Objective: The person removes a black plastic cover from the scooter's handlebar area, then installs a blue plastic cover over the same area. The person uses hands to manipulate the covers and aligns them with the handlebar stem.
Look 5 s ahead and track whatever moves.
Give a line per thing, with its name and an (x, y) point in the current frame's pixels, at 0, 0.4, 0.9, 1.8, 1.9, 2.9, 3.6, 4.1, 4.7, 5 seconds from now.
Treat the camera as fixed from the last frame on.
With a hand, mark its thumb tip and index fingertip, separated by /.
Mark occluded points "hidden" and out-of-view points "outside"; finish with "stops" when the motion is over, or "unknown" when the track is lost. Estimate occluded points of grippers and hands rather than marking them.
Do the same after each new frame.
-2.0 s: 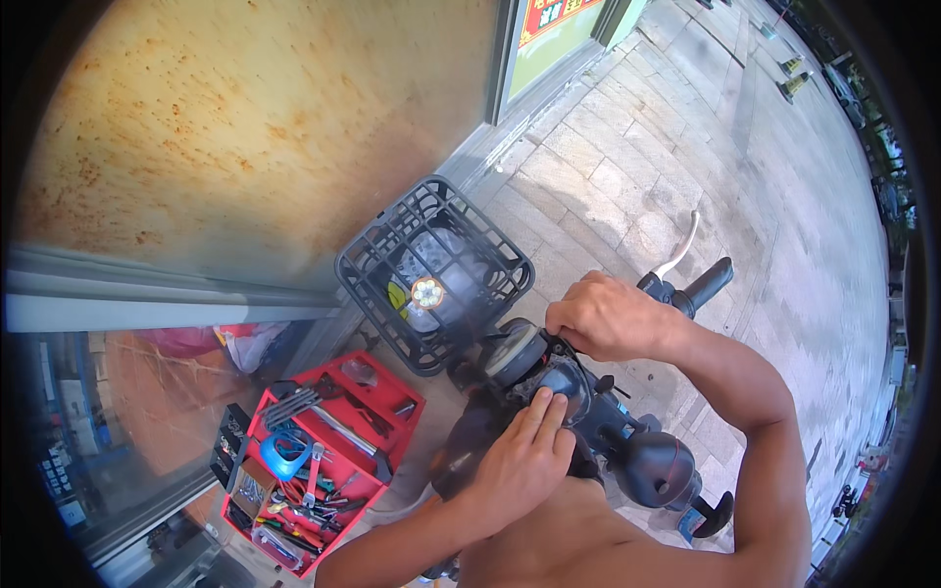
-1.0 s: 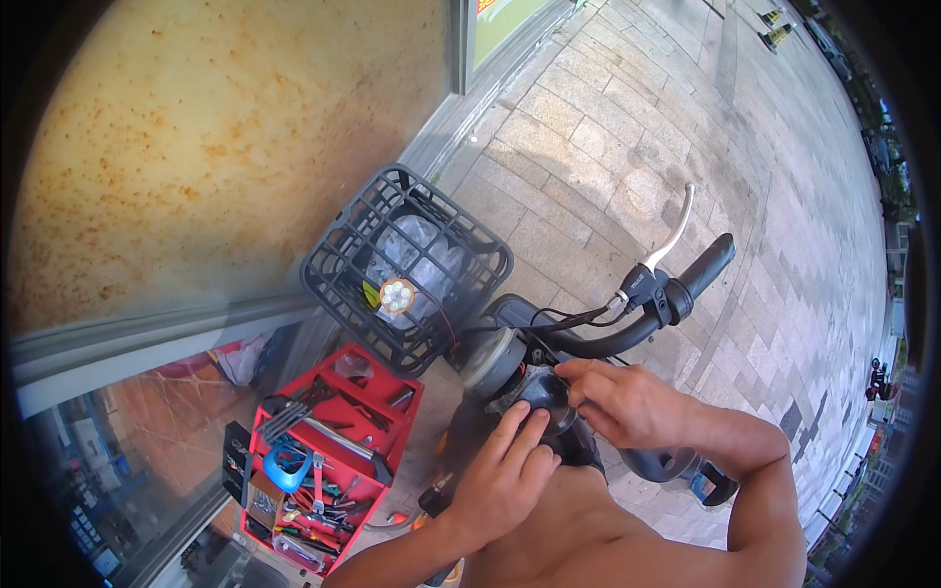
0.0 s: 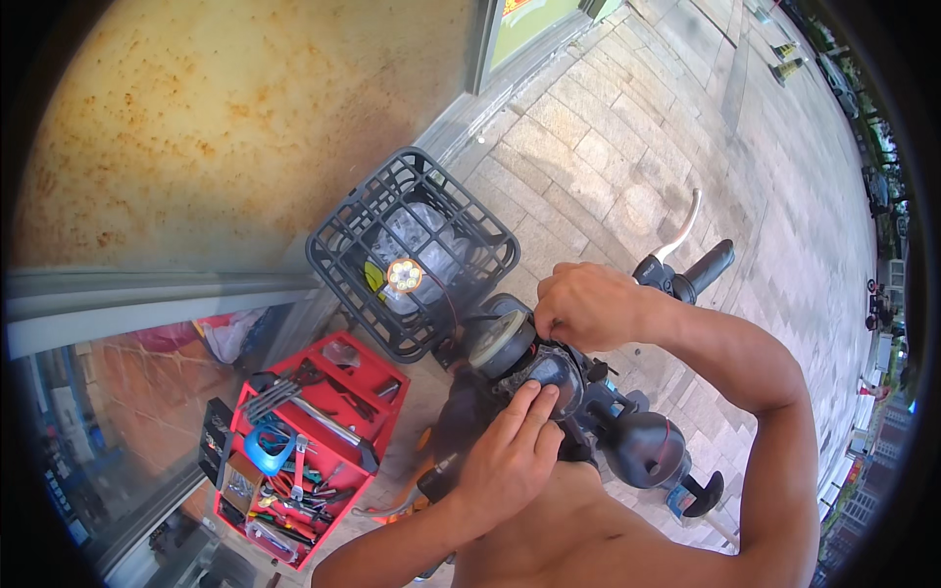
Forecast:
dark plastic dashboard cover: (551, 379) (552, 377) (551, 377) (552, 375) (553, 375) (541, 374) (539, 372) stops
left hand: (553, 437)/(543, 433) (555, 435)/(543, 431) (554, 434)/(543, 433) (555, 436)/(547, 430) (558, 436)/(549, 430) (469, 372)/(472, 359) (464, 376)/(474, 364) (480, 377)/(482, 368) (477, 378)/(476, 371) (472, 381)/(470, 373)
right hand: (559, 331)/(557, 335) (557, 330)/(551, 333) (559, 327)/(556, 329) (560, 325)/(559, 323) (555, 323)/(549, 319) (560, 413)/(551, 392) (547, 416)/(539, 386) (545, 415)/(535, 386) (539, 418)/(532, 387) (536, 417)/(531, 390)

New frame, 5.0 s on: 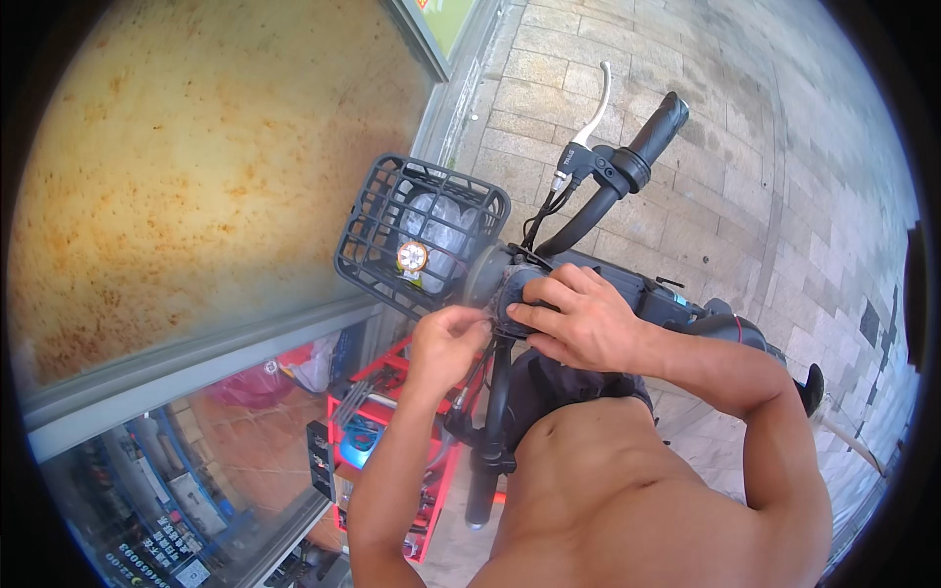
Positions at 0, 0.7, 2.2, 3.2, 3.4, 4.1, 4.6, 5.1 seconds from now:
dark plastic dashboard cover: (520, 295) (518, 294) (519, 298) (531, 288) (544, 277) (561, 247) stops
left hand: (485, 326)/(484, 320) (483, 321)/(481, 316) (486, 318)/(482, 316) (360, 483)/(364, 479) (416, 509)/(419, 507) (424, 496)/(413, 506) (417, 490)/(411, 491) (441, 433)/(434, 427)
right hand: (544, 341)/(520, 315) (543, 339)/(519, 314) (545, 337)/(519, 311) (560, 306)/(533, 283) (570, 286)/(543, 265) (579, 255)/(557, 234) (584, 251)/(563, 231) (578, 256)/(556, 235)

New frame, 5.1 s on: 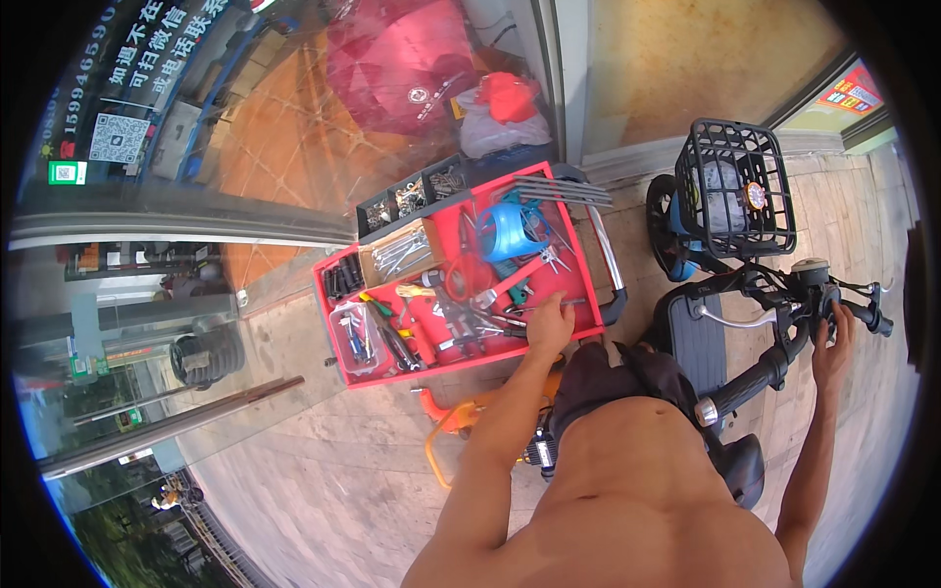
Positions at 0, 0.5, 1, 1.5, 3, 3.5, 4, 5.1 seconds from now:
black-handled screwdriver: hidden hidden hidden hidden (747, 268) (824, 305) (860, 315) (850, 293)
left hand: (569, 306)/(562, 295) (457, 329)/(455, 328) (477, 300)/(472, 295) (439, 340)/(428, 335) (751, 309)/(755, 286) (813, 315)/(818, 301) (802, 355)/(821, 322) (793, 375)/(818, 337)
right hand: (829, 322)/(836, 301) (830, 321)/(837, 302) (832, 319)/(839, 301) (830, 318)/(837, 300) (819, 326)/(830, 306) (810, 328)/(831, 315) (853, 336)/(861, 323) (849, 302)/(855, 287)

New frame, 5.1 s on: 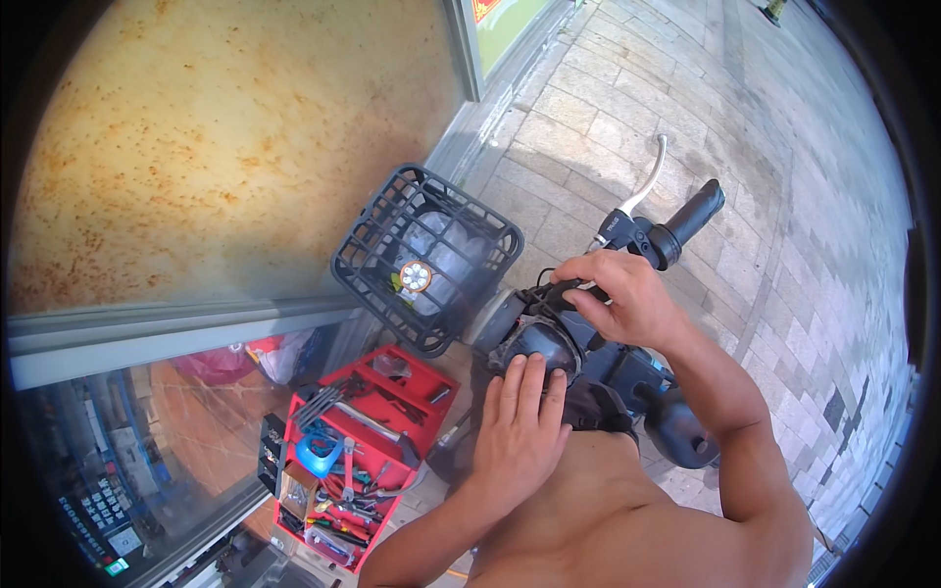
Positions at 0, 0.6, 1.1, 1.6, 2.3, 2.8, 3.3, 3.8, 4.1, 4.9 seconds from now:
right hand: (577, 295)/(565, 276) (565, 299)/(550, 278) (535, 312)/(541, 296) (519, 301)/(514, 284) (532, 314)/(537, 284) (561, 311)/(568, 292) (533, 363)/(512, 349) (535, 370)/(523, 353) (528, 372)/(524, 348) (541, 378)/(526, 356)

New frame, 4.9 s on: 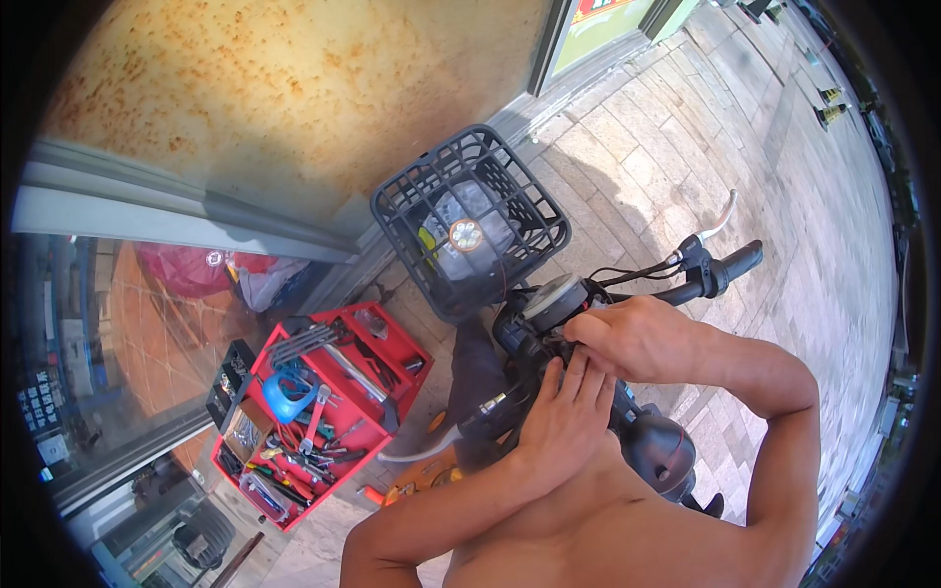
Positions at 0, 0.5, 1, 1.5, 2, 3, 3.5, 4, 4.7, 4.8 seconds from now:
right hand: (595, 363)/(593, 337) (591, 353)/(590, 335) (585, 353)/(588, 338) (576, 355)/(590, 337) (573, 354)/(576, 338) (565, 350)/(583, 322) stops

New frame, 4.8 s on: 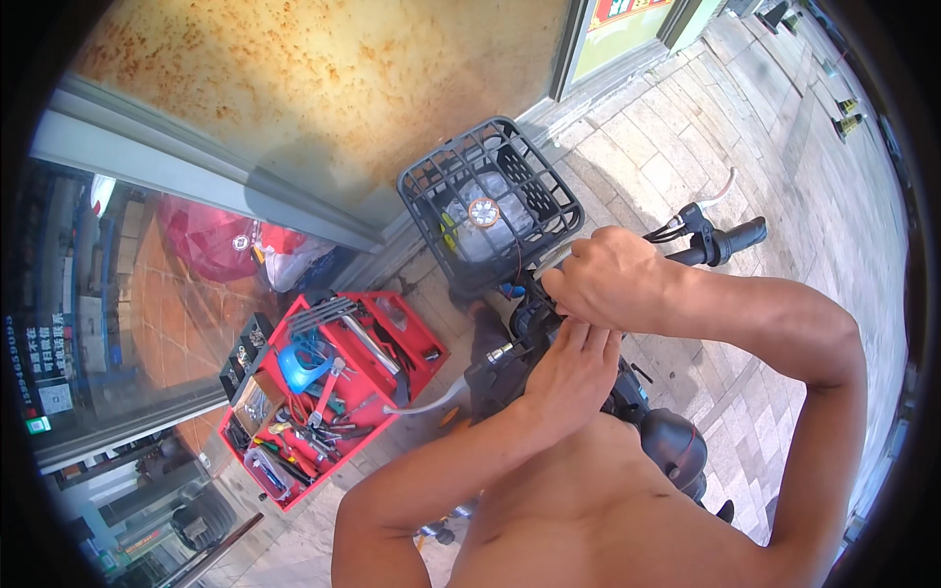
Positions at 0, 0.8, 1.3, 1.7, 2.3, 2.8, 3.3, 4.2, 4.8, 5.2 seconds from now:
dark plastic dashboard cover: hidden hidden (596, 301) (585, 297) (595, 296) (619, 287) (639, 286) (644, 293) (614, 291) (590, 293)
black-handled screwdriver: hidden hidden (679, 302) (683, 348) (629, 346) (651, 346) hidden hidden (655, 336) hidden
left hand: (601, 369)/(610, 318) (599, 370)/(608, 320) (592, 361)/(607, 322) (574, 365)/(597, 327) (324, 366)/(307, 334) (360, 453)/(356, 448) (363, 447)/(362, 446) (359, 423)/(364, 424) (361, 421)/(364, 420) (371, 421)/(372, 419)
right hand: (570, 308)/(587, 283) (563, 298)/(575, 277) (678, 313)/(680, 292) (675, 355)/(676, 343) (624, 362)/(614, 317) (646, 352)/(639, 302) (663, 357)/(663, 301) (656, 370)/(663, 312) (635, 336)/(650, 305) (585, 335)/(622, 295)

